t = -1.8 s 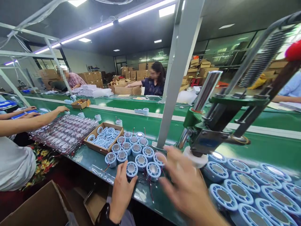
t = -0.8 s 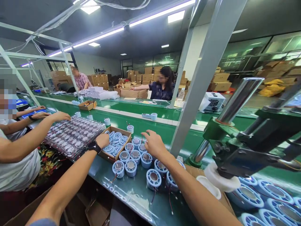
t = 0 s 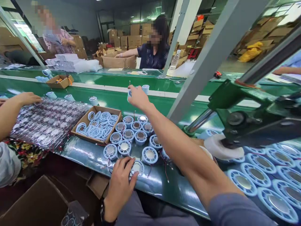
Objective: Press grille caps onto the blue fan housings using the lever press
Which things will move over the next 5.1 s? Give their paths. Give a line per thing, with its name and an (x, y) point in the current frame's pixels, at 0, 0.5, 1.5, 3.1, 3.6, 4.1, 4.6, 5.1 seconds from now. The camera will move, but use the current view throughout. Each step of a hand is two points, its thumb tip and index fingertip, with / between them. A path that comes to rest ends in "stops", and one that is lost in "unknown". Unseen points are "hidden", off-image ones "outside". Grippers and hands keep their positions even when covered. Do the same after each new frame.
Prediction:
blue fan housing: (130, 95) (203, 202) (194, 192) (209, 156) (222, 177) (137, 167) (137, 165) (137, 163)
blue grille cap: (136, 168) (138, 169) (186, 185) hidden (221, 171) (137, 163) stops
left hand: (136, 168)/(136, 157) (137, 178)/(141, 158) (184, 194)/(184, 165) (220, 163)/(203, 134) (236, 195)/(221, 165) (137, 175)/(130, 156) (98, 122)/(96, 119) (98, 122)/(97, 121)
right hand: (131, 97)/(129, 88) (222, 220)/(190, 208) (189, 197)/(197, 167) unknown

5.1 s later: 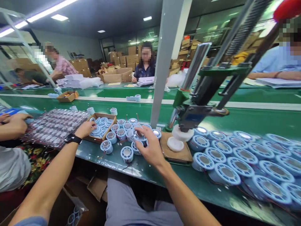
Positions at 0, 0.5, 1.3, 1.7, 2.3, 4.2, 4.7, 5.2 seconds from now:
press lever with red knob: (249, 63) (249, 63) (249, 63) (249, 63) (249, 63) hidden hidden (251, 69)
blue fan housing: (140, 135) (169, 171) (168, 170) (166, 169) (166, 169) (176, 141) (178, 145) (179, 143)
blue grille cap: (94, 127) (161, 169) (166, 170) (163, 168) (164, 168) hidden hidden (177, 140)
blue fan housing: hidden (125, 111) (125, 111) (125, 111) (125, 111) (125, 111) (125, 111) (133, 128)
left hand: (98, 124)/(97, 123) (161, 163)/(167, 160) (168, 176)/(167, 160) (167, 174)/(161, 163) (167, 173)/(162, 167) (182, 147)/(167, 127) (153, 125)/(150, 110) unknown
right hand: (138, 143)/(133, 132) (178, 183)/(167, 159) (174, 177)/(174, 158) (170, 175)/(176, 158) (169, 173)/(179, 157) unknown

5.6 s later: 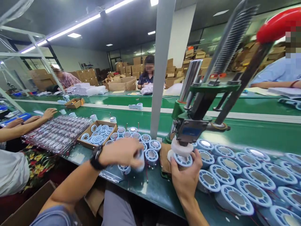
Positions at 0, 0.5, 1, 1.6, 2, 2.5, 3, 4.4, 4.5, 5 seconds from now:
blue fan housing: (181, 161) (150, 159) stops
blue grille cap: (182, 158) (150, 157) stops
blue fan housing: (137, 162) (105, 166) (133, 191) (160, 190) (166, 189) (167, 187) (169, 188) (178, 158) (178, 158) (178, 161)
blue grille cap: hidden hidden hidden hidden hidden (154, 176) (165, 185) hidden hidden hidden
left hand: (140, 159)/(138, 152) (110, 163)/(108, 161) (145, 192)/(138, 182) (100, 137)/(101, 135) (101, 130)/(102, 128) (152, 171)/(159, 169) (165, 193)/(165, 169) (186, 161)/(183, 149) (186, 161)/(183, 149) (186, 168)/(175, 143)
right hand: (171, 160)/(192, 151) (131, 177)/(128, 163) (155, 186)/(144, 169) (158, 193)/(154, 180) (162, 193)/(157, 182) (164, 194)/(166, 174) (167, 196)/(171, 173) unknown

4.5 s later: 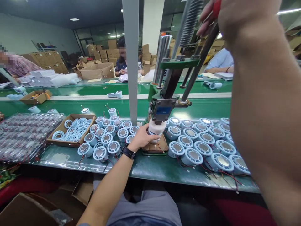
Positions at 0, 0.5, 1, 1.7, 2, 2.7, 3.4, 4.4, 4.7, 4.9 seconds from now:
blue fan housing: (154, 135) (155, 138) (150, 136) (161, 137) (165, 135) (157, 168) (152, 170) (150, 178) (150, 179) (150, 177)
blue grille cap: hidden hidden hidden (160, 136) (164, 133) (159, 160) (153, 161) (150, 167) (150, 169) (150, 167)
blue grille cap: hidden hidden hidden hidden hidden (82, 159) hidden (134, 157) stops
left hand: (161, 136)/(158, 127) (161, 142)/(152, 123) (88, 150)/(94, 143) (94, 156)/(99, 148) (93, 156)/(96, 147) (78, 160)/(74, 151) (156, 190)/(149, 155) (156, 204)/(149, 163) (161, 200)/(150, 166) (159, 196)/(148, 162)

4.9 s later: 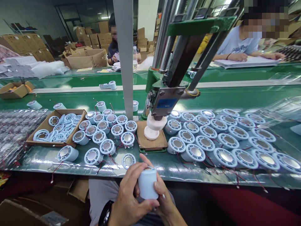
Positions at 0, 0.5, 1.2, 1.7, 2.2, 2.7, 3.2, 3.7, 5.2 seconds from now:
blue fan housing: (148, 184) (146, 185) (147, 171) (146, 182) (150, 181) (151, 179) (150, 179) (150, 178) (154, 168)
blue grille cap: (148, 170) (143, 172) (147, 167) (138, 170) (132, 167) (132, 165) (131, 164) (130, 164) (114, 158)
left hand: (159, 207)/(145, 166) (140, 181)/(145, 167) (150, 181)/(145, 155) (134, 168)/(147, 168) (124, 160)/(140, 158) (126, 158)/(140, 157) (125, 158)/(139, 156) (125, 157)/(139, 155) (109, 159)/(117, 148)
right hand: (155, 183)/(140, 156) (142, 188)/(144, 155) (145, 173)/(155, 154) (146, 192)/(146, 166) (148, 187)/(156, 162) (147, 186)/(157, 160) (146, 185)/(157, 160) (146, 185)/(158, 159) (151, 171)/(150, 155)

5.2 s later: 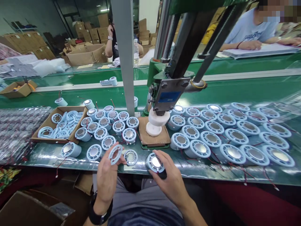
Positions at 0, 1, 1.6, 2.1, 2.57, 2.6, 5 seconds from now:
blue fan housing: (156, 163) (159, 157) (160, 156) (161, 158) (161, 158) (161, 158) (152, 126)
blue grille cap: (115, 154) (151, 176) (156, 154) (161, 155) (160, 155) (161, 155) hidden
left hand: (110, 155)/(117, 143) (130, 163)/(131, 150) (153, 152)/(152, 144) (159, 165)/(160, 145) (160, 163)/(158, 146) (160, 163)/(158, 146) (158, 131)/(154, 118)
right hand: (152, 167)/(152, 150) (154, 184)/(147, 172) (158, 161)/(166, 145) (160, 160)/(163, 145) (161, 161)/(172, 145) (161, 161)/(172, 145) outside

